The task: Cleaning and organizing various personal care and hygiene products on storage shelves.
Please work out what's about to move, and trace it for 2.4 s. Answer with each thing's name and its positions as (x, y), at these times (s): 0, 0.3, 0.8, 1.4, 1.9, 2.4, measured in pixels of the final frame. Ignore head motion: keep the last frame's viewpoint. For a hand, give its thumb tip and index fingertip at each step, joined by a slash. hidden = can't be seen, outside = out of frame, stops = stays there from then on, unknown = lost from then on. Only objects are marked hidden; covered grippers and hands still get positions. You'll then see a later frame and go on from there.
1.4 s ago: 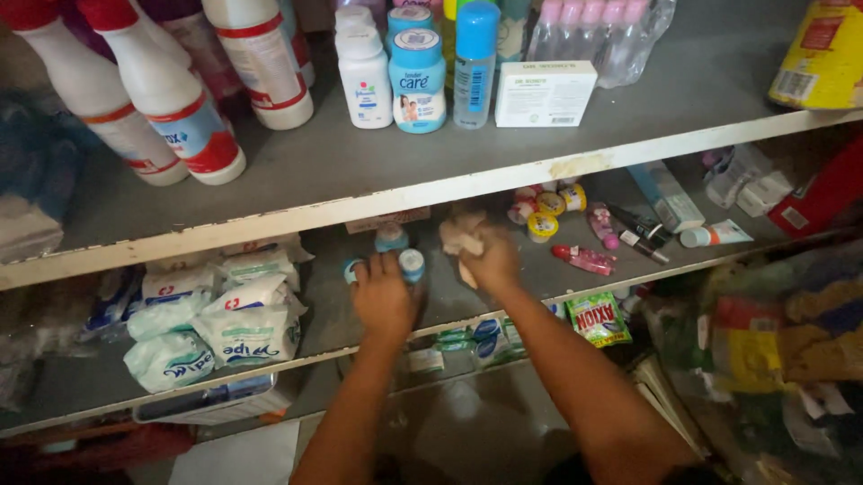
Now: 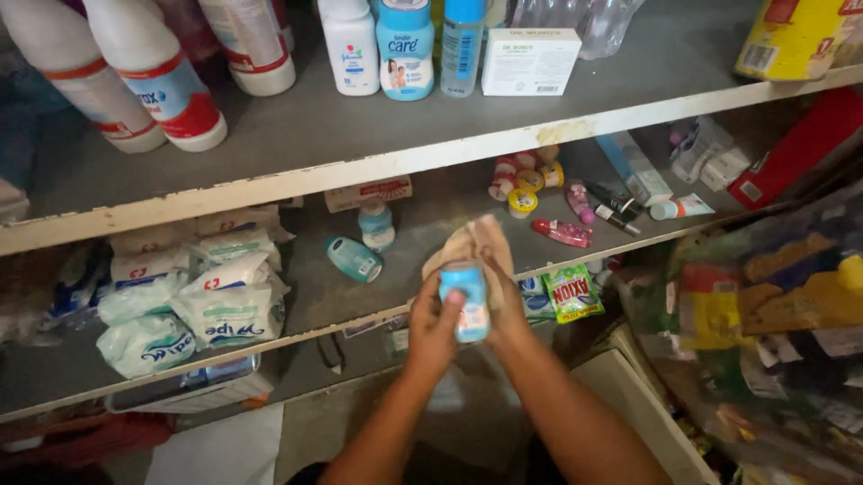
small blue powder bottle: (465, 302) (458, 303) (445, 306) (427, 309) (460, 286) (463, 293)
beige cleaning cloth: (475, 251) (452, 275) (454, 277) (420, 285) (481, 241) (439, 245)
left hand: (460, 296)/(454, 272) (436, 293)/(423, 263) (421, 274)/(421, 265) (455, 298)/(441, 284) (462, 304)/(445, 263) (487, 303)/(456, 276)
right hand: (496, 258)/(477, 249) (468, 284)/(456, 269) (463, 287)/(452, 273) (470, 297)/(450, 289) (489, 252)/(479, 239) (450, 235)/(451, 226)

